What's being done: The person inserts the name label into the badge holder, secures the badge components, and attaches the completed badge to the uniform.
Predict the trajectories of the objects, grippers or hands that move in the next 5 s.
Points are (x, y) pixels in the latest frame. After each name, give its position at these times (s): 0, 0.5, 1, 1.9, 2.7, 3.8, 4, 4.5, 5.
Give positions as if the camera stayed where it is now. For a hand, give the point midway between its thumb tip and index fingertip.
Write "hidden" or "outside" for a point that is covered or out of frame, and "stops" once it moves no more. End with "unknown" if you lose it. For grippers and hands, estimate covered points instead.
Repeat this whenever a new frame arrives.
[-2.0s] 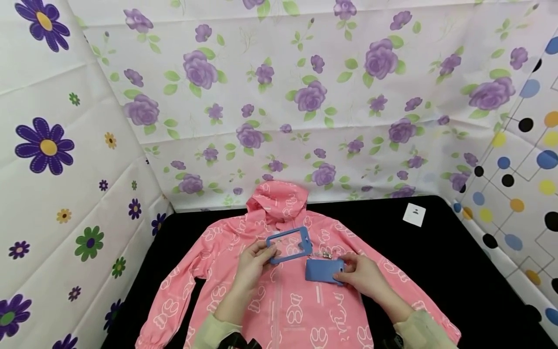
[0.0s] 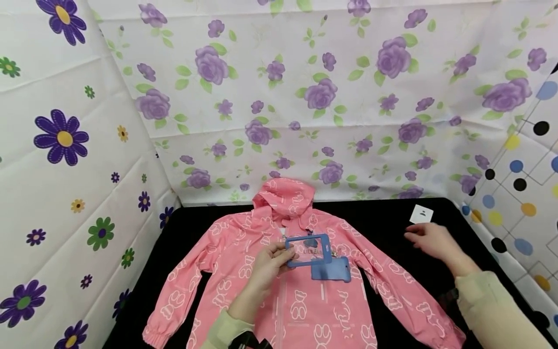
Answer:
white name label card: (421, 214) (421, 216) (423, 218) (420, 226) (415, 226) (413, 226) (412, 227) (415, 229) (418, 229)
right hand: (398, 231) (422, 220) (415, 222) (414, 224) (415, 228) (415, 233) stops

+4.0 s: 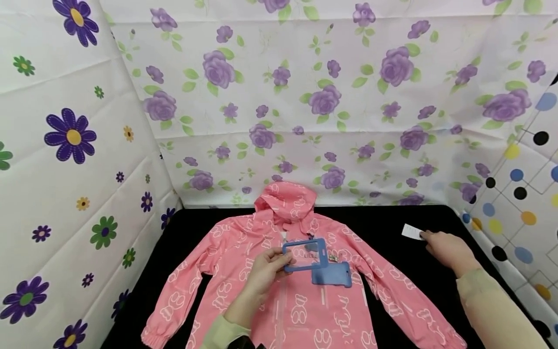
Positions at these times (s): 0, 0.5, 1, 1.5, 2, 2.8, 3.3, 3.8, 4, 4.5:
white name label card: (413, 233) (416, 235) (419, 235) (423, 238) (414, 232) (376, 238) (352, 247) (346, 254) (344, 254) (336, 256)
right hand: (416, 239) (417, 238) (419, 238) (421, 237) (414, 231) (379, 235) (356, 242) (350, 247) (348, 247) (341, 247)

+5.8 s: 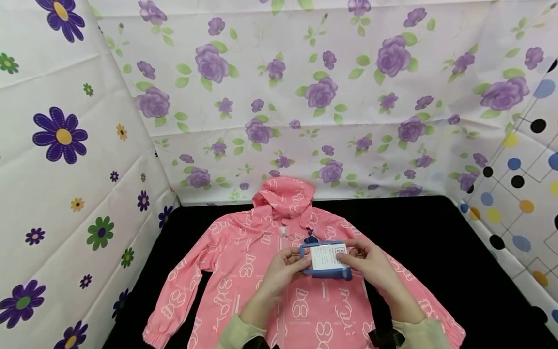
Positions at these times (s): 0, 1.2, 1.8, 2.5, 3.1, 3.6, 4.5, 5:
blue badge holder frame: (322, 257) (320, 255) (309, 247) (300, 242) stops
white name label card: (330, 256) (318, 255) (307, 248) (298, 243) stops
left hand: (306, 253) (302, 252) (292, 245) (284, 241) stops
right hand: (334, 247) (332, 244) (347, 239) (350, 241) (345, 255) (346, 260) stops

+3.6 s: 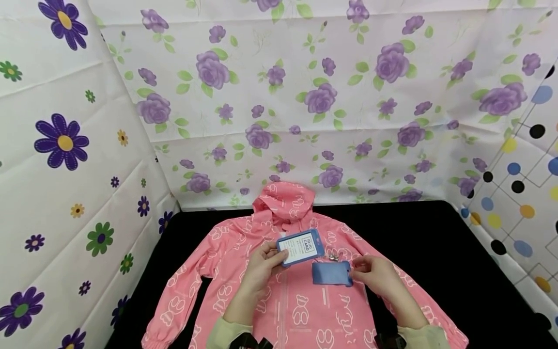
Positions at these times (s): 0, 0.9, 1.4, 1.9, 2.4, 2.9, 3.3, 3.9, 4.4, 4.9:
blue badge holder frame: (300, 247) (300, 246) (301, 247) (303, 248) (304, 248) (304, 248) (303, 248) (304, 250) (307, 252) (310, 254)
blue badge holder back plate: (332, 272) (332, 272) (332, 273) (331, 272) (332, 272) (335, 269) (342, 264) (351, 249) (354, 238) (345, 244)
white name label card: (297, 248) (299, 247) (298, 247) (301, 249) (301, 249) (301, 249) (301, 249) (303, 250) (305, 253) (308, 255)
right hand: (346, 265) (345, 268) (343, 267) (340, 268) (340, 268) (341, 269) (349, 261) (360, 245) (366, 235) (358, 237)

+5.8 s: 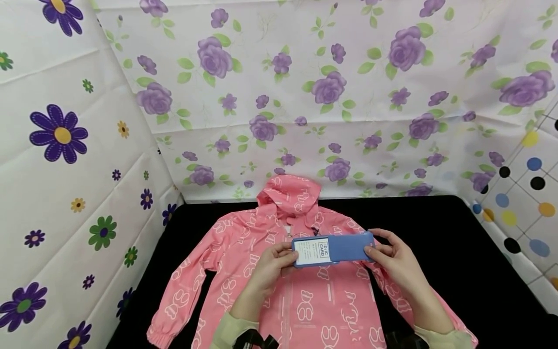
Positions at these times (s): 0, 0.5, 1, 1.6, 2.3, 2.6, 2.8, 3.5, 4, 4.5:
blue badge holder frame: (315, 251) (315, 252) (315, 252) (318, 253) (321, 257) stops
blue badge holder back plate: (351, 247) (350, 249) (347, 250) (341, 253) (333, 257) (332, 257) stops
white name label card: (312, 252) (312, 253) (311, 253) (308, 254) (305, 258) stops
left hand: (294, 248) (295, 248) (295, 249) (298, 250) (301, 254) stops
right hand: (361, 236) (360, 237) (360, 237) (357, 241) (348, 247) (347, 247) (347, 247) (346, 250) (345, 255) (342, 250)

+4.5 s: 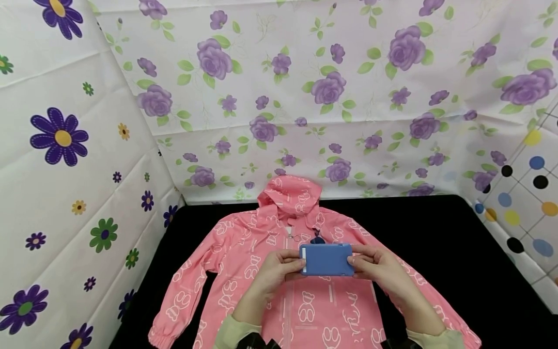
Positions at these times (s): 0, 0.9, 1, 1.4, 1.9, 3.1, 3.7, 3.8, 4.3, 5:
blue badge holder frame: (323, 260) (326, 262) (325, 263) (325, 262) (325, 263) (321, 266) (316, 266) (313, 264) (305, 256) (296, 248)
blue badge holder back plate: (330, 260) (327, 262) (327, 263) (327, 262) (327, 263) (322, 266) (316, 266) (313, 264) (305, 256) (296, 248)
left hand: (303, 257) (305, 261) (305, 261) (304, 261) (303, 262) (305, 260) (302, 259) (300, 258) (291, 250) (281, 245)
right hand: (343, 251) (340, 258) (340, 258) (339, 258) (338, 258) (335, 263) (332, 267) (332, 267) (345, 257) (333, 248)

